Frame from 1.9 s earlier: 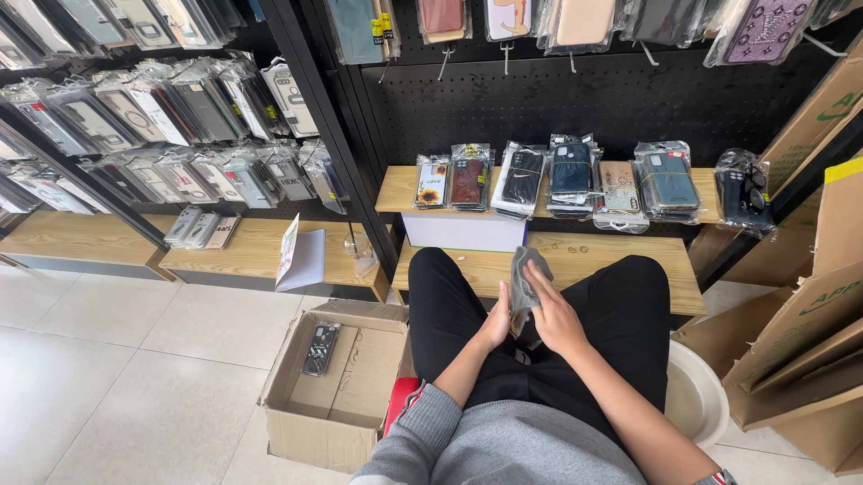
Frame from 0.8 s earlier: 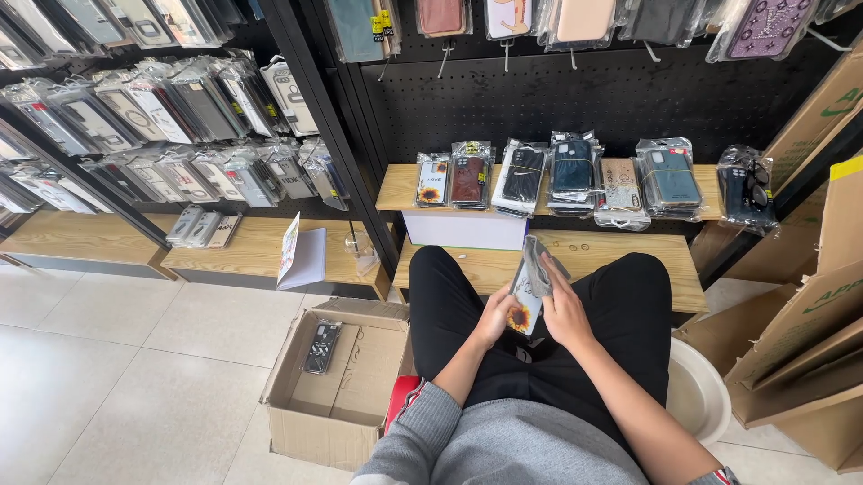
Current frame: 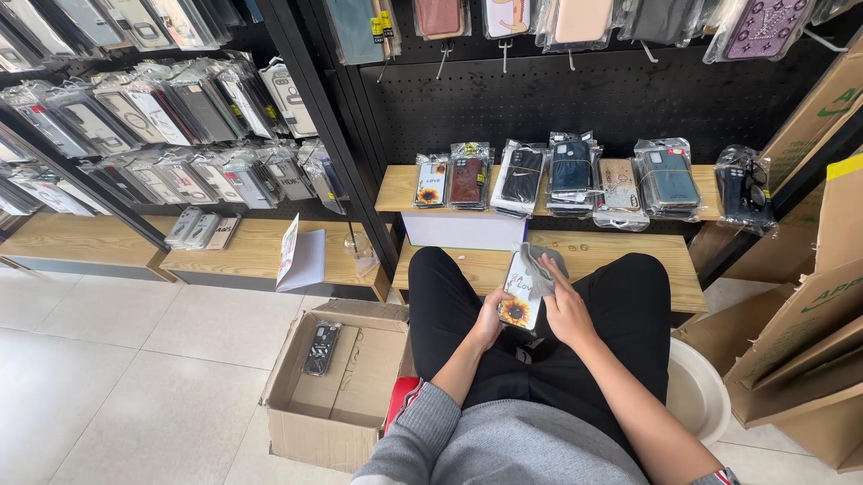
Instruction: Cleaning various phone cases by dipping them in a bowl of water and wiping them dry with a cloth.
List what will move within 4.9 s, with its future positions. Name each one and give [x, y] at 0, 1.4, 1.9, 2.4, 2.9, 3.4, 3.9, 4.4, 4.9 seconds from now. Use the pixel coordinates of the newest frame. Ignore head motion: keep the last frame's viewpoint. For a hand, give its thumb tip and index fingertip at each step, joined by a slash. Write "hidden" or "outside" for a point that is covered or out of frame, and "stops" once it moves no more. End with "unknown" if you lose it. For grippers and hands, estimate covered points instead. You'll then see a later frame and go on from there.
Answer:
gray cleaning cloth: [546, 264] [504, 295] [520, 283] [519, 281] [504, 294] [543, 272] [549, 270] [526, 281] [511, 292]
packaged sunflower phone case: [522, 288] [497, 271] [512, 285] [515, 290] [507, 277] [526, 297] [530, 292] [504, 278] [486, 274]
left hand: [513, 294]/[521, 282] [468, 263]/[489, 271] [493, 262]/[507, 267] [511, 259]/[526, 271] [489, 263]/[509, 273] [525, 279]/[543, 282] [533, 296]/[539, 280] [491, 278]/[505, 280] [476, 276]/[490, 278]
right hand: [549, 295]/[538, 260] [519, 325]/[490, 299] [526, 310]/[508, 280] [527, 303]/[513, 275] [519, 318]/[497, 296] [541, 292]/[535, 261] [552, 285]/[553, 263] [528, 294]/[517, 290] [528, 306]/[518, 307]

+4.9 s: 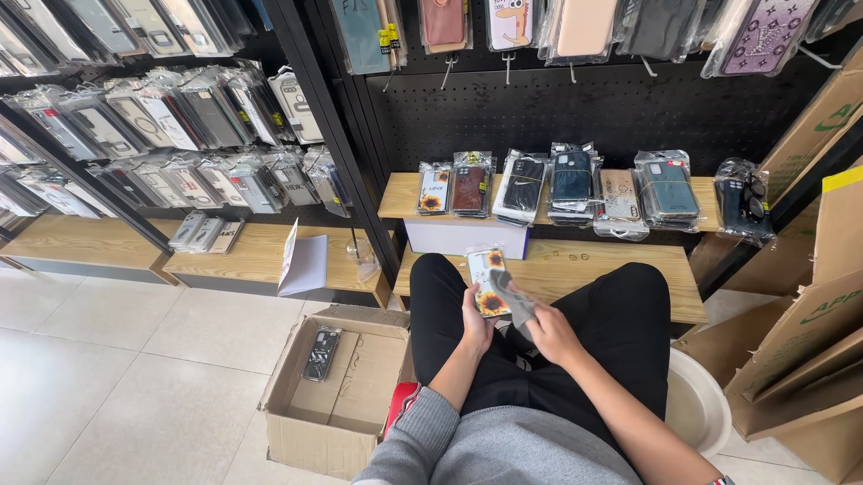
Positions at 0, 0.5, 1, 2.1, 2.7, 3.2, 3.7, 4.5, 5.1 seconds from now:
gray cleaning cloth: [514, 299] [540, 280] [527, 293] [547, 284] [510, 296] [514, 294] [543, 279] [548, 280] [515, 298]
packaged sunflower phone case: [488, 282] [525, 299] [515, 297] [531, 306] [501, 286] [499, 291] [525, 303] [528, 307] [514, 292]
left hand: [479, 283]/[492, 286] [516, 293]/[524, 298] [511, 278]/[521, 288] [530, 294]/[536, 302] [500, 283]/[495, 276] [497, 273]/[486, 276] [529, 285]/[522, 277] [524, 288]/[527, 295] [502, 288]/[517, 290]
right hand: [530, 313]/[520, 314] [551, 310]/[540, 276] [532, 318]/[513, 286] [556, 295]/[551, 294] [526, 323]/[503, 292] [529, 323]/[517, 295] [549, 312]/[545, 273] [544, 306]/[546, 270] [524, 323]/[503, 292]

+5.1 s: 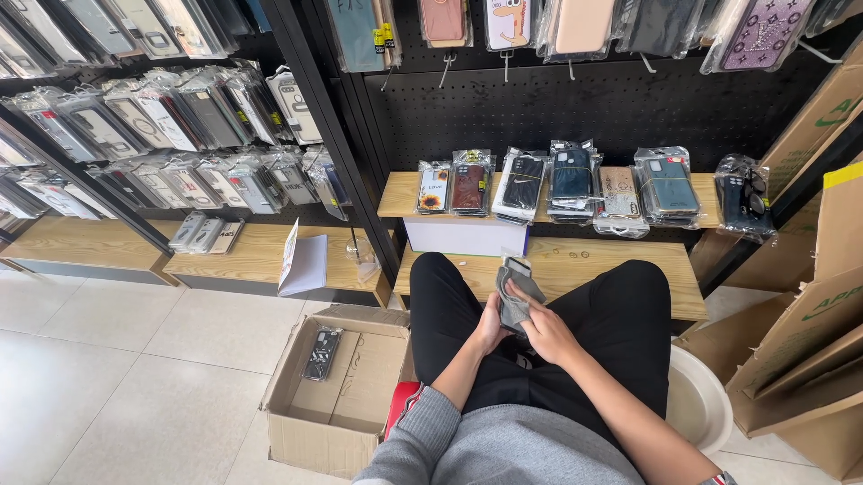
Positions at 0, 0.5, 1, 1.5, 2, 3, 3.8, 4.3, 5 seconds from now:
gray cleaning cloth: [515, 296] [533, 283] [503, 308] [507, 297] [535, 279] [548, 276] [552, 283] [550, 280] [528, 292]
packaged sunflower phone case: [514, 290] [523, 307] [493, 288] [500, 283] [520, 300] [530, 306] [535, 317] [531, 311] [518, 311]
left hand: [502, 286]/[516, 288] [514, 292]/[524, 294] [479, 287]/[490, 285] [485, 278]/[498, 278] [507, 289]/[521, 292] [514, 294]/[528, 296] [532, 303]/[539, 303] [529, 295]/[538, 298] [507, 281]/[533, 297]
right hand: [524, 321]/[503, 290] [535, 311]/[522, 276] [512, 330]/[496, 318] [524, 321]/[511, 297] [542, 310]/[532, 273] [551, 300]/[550, 266] [554, 292]/[553, 294] [548, 294]/[549, 299] [530, 312]/[519, 282]

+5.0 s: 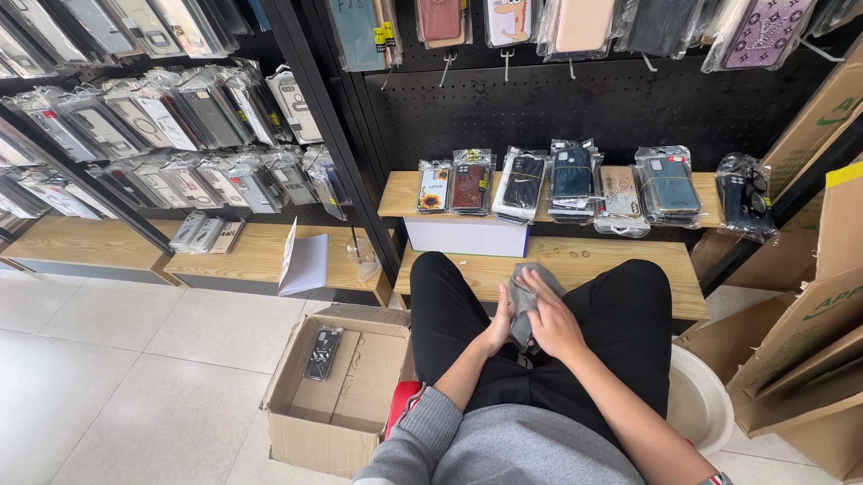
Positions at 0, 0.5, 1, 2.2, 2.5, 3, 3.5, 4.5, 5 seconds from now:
gray cleaning cloth: [529, 291] [505, 305] [510, 302] [546, 278] [545, 284] [551, 284] [560, 283] [502, 313] [515, 306]
packaged sunflower phone case: [518, 310] [504, 289] [506, 284] [525, 294] [524, 296] [529, 301] [533, 307] [485, 287] [519, 293]
left hand: [507, 280]/[533, 296] [473, 269]/[496, 283] [493, 265]/[504, 279] [516, 282]/[515, 279] [517, 284]/[524, 290] [524, 291]/[529, 295] [524, 298]/[527, 310] [469, 278]/[493, 275] [493, 276]/[520, 285]
right hand: [530, 311]/[519, 281] [509, 323]/[508, 331] [513, 320]/[521, 330] [548, 289]/[543, 288] [545, 296]/[544, 304] [551, 294]/[551, 303] [558, 292]/[555, 295] [521, 333]/[509, 325] [525, 321]/[509, 307]

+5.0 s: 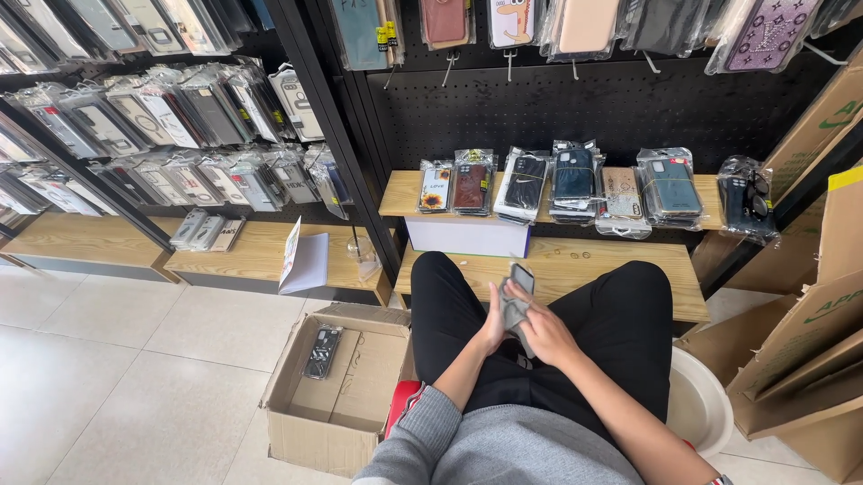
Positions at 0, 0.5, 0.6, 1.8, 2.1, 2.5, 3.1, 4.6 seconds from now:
gray cleaning cloth: [515, 306] [516, 303] [508, 307] [518, 298] [530, 286] [513, 297] [535, 282] [520, 281]
packaged sunflower phone case: [519, 292] [518, 293] [505, 288] [521, 298] [520, 313] [513, 293] [521, 310] [514, 297]
left hand: [493, 275]/[520, 285] [499, 271]/[517, 281] [484, 269]/[501, 280] [507, 274]/[526, 283] [517, 285]/[532, 306] [496, 276]/[514, 286] [523, 291]/[532, 297] [498, 278]/[512, 271]
right hand: [524, 321]/[508, 307] [510, 311]/[515, 321] [507, 313]/[513, 325] [513, 312]/[520, 320] [535, 309]/[533, 300] [518, 318]/[508, 307] [537, 301]/[532, 273] [522, 314]/[512, 300]

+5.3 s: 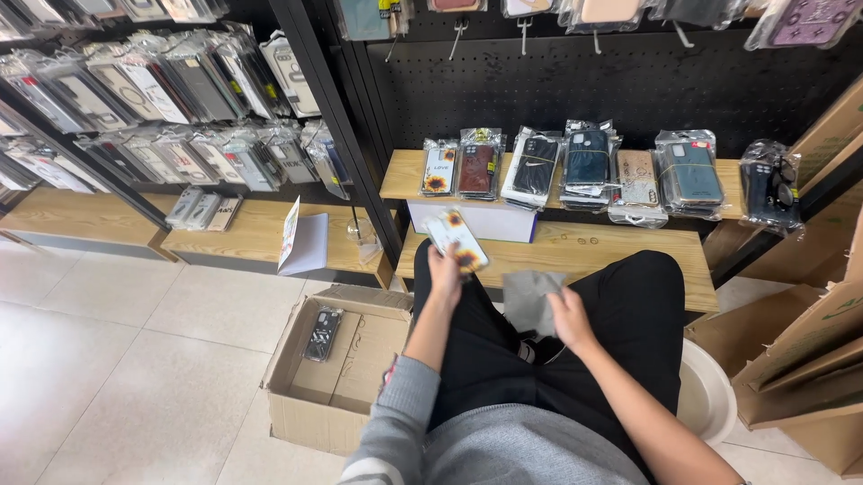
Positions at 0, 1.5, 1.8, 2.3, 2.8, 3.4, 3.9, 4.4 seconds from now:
gray cleaning cloth: [530, 299] [538, 301] [534, 300] [532, 301] [534, 303] [545, 282] [517, 293] [513, 297]
packaged sunflower phone case: [456, 242] [426, 262] [423, 251] [423, 251] [423, 251] [423, 251] [423, 251] hidden
packaged sunflower phone case: [438, 167] [438, 167] [438, 167] [439, 167] [423, 182] [520, 290] [510, 283] [504, 282]
left hand: [458, 240]/[449, 242] [415, 263]/[399, 257] [399, 210]/[400, 208] [449, 173]/[421, 171] [427, 183]/[422, 181] [517, 288]/[512, 280] [496, 269]/[514, 275] [491, 270]/[510, 276]
right hand: [547, 291]/[541, 296] [551, 294]/[542, 295] [548, 295]/[538, 297] [547, 298]/[546, 308] [550, 290]/[537, 291] [545, 296]/[542, 294] [523, 316]/[510, 308] [524, 322]/[508, 313]

